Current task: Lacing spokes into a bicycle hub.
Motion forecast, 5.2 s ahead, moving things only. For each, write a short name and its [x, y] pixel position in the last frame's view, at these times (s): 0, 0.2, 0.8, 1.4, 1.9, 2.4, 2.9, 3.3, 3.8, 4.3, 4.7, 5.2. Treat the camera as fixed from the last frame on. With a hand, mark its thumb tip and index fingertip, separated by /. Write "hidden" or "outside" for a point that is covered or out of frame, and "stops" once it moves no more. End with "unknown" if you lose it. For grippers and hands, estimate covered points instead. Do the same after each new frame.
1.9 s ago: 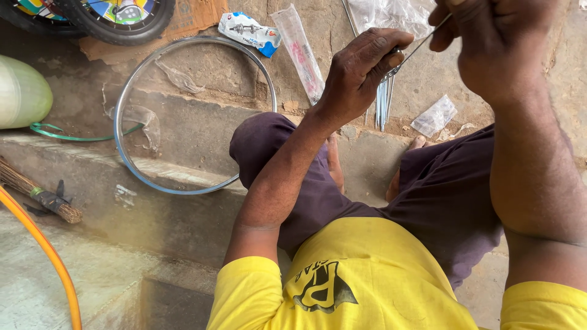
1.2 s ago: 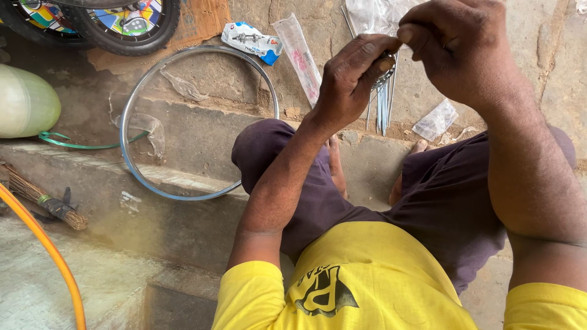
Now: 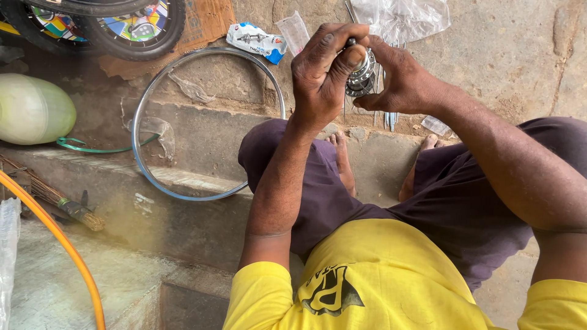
silver bicycle hub with spokes: [360, 72] [358, 74] [363, 71] [356, 68] [344, 66] [375, 43] [419, 16] [409, 24] [391, 43] [385, 2] [453, 10] [392, 113]
left hand: [359, 55]/[365, 32] [357, 55]/[362, 30] [371, 55]/[370, 30] [362, 50]/[361, 25] [339, 46]/[339, 23] [396, 92]/[392, 58] [409, 84]/[400, 30] [393, 65]/[391, 35] [406, 81]/[381, 16] [382, 35]/[373, 21] [325, 7]/[324, 9] outside
right hand: [358, 108]/[355, 40] [356, 110]/[351, 43] [351, 104]/[352, 33] [350, 97]/[349, 43] [361, 89]/[357, 73] [415, 73]/[409, 39] [451, 57]/[462, 27] [449, 52]/[462, 13] [435, 55]/[439, 17] [431, 40]/[428, 8] [483, 39]/outside [376, 70]/[359, 66]

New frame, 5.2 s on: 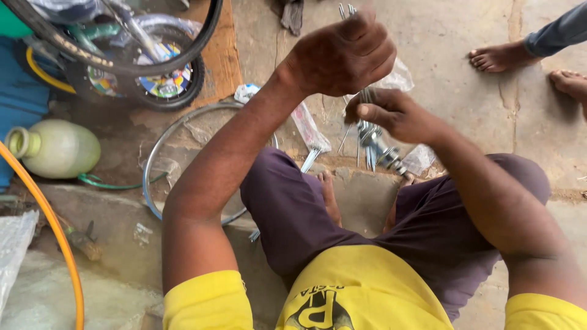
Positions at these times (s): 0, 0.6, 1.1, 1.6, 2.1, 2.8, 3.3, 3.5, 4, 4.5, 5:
silver bicycle hub with spokes: [380, 147] [376, 103] [347, 123] [305, 103] [285, 101] [289, 114] [286, 117] [278, 119] [286, 111] [294, 111] [279, 119]
left hand: [376, 54]/[357, 46] [370, 108]/[368, 68] [354, 90]/[352, 88] [291, 80]/[288, 75] [256, 77]/[264, 77] [248, 77]/[257, 81] [237, 109]/[254, 106] [195, 120]/[221, 113] [180, 118]/[219, 115] [242, 140]/[265, 125] [216, 131]/[244, 123]
right hand: [364, 112]/[352, 110] [402, 45]/[392, 51] [356, 74]/[349, 65] [363, 112]/[365, 87] [377, 102]/[370, 102] [346, 109]/[340, 107] [326, 160]/[322, 162] [320, 179]/[313, 179] [316, 173]/[309, 172] [331, 144]/[325, 138] [328, 151]/[324, 144]

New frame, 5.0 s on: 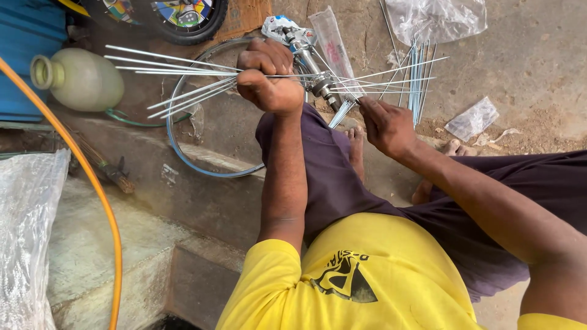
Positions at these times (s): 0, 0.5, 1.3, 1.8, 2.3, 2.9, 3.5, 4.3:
silver bicycle hub with spokes: [312, 70] [312, 68] [331, 74] [326, 68] [318, 73] [338, 69] [346, 82] [317, 53]
left hand: [240, 83]/[272, 75] [257, 72]/[282, 69] [277, 71]/[297, 73] [247, 54]/[277, 55] [208, 72]/[247, 66] [229, 33]/[267, 42] outside/[286, 6] [223, 23]/[257, 31]
right hand: [363, 110]/[359, 101] [362, 106]/[362, 101] [362, 105]/[359, 103] [354, 110]/[356, 109] [345, 132]/[349, 130] [347, 142]/[367, 68] [359, 119]/[356, 101] [420, 124]/[432, 114]

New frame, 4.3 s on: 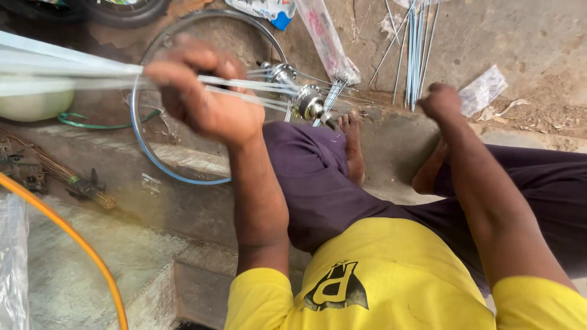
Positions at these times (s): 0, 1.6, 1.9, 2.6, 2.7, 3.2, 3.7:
silver bicycle hub with spokes: [295, 90] [338, 96] [362, 105] [348, 120] [349, 119] [349, 123] [353, 118]
bunch of loose steel spokes: [415, 55] [542, 58] [523, 90] [441, 233] [438, 233] [423, 217] [394, 153]
left hand: [153, 71]/[208, 66] [206, 21]/[253, 29] [249, 18]/[300, 35] [254, 49]/[305, 53] [253, 46]/[303, 53] [259, 49]/[311, 54] [265, 35]/[309, 46]
right hand: [411, 105]/[424, 91] outside unknown

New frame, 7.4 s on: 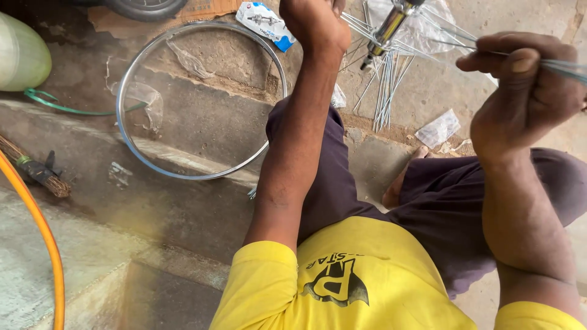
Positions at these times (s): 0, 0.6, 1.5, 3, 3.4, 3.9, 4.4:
silver bicycle hub with spokes: hidden [402, 20] [405, 21] [399, 17] [404, 21] [403, 18] [414, 18]
bunch of loose steel spokes: [514, 57] [516, 50] [518, 53] [505, 90] [518, 44] [517, 67] [520, 71]
right hand: [529, 65]/[504, 49] [557, 55]/[518, 43] [563, 59]/[526, 44] [462, 86]/[455, 79] [541, 39]/[509, 37] [553, 53]/[517, 54] [532, 84]/[517, 57]

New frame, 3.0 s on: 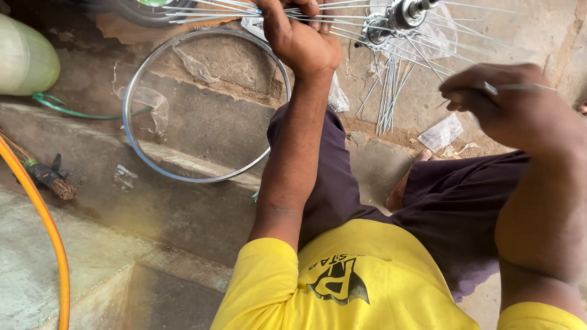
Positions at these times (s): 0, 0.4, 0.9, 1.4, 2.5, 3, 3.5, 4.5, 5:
silver bicycle hub with spokes: [393, 22] [397, 25] [397, 23] [407, 22] [407, 27] [411, 27] [375, 21] [339, 2] [359, 15]
bunch of loose steel spokes: [500, 89] [510, 44] [510, 66] [511, 69] [486, 69] [519, 65] hidden hidden hidden
bunch of loose steel spokes: [388, 95] [388, 95] [388, 95] [388, 95] [388, 95] [388, 95] [388, 95] [408, 88] [447, 58]
left hand: outside/[303, 18] [266, 10]/[311, 22] [273, 5]/[318, 18] [272, 2]/[314, 21] [258, 1]/[309, 13] [260, 1]/[311, 11] [233, 1]/outside [238, 8]/[276, 13] outside/[291, 3]
right hand: [458, 87]/[451, 80] [532, 38]/[501, 37] [544, 51]/[509, 53] [523, 81]/[508, 56] [449, 62]/[434, 64] [501, 66]/[481, 48] [474, 34]/[477, 26] [400, 98]/[402, 101] [441, 62]/[444, 62]

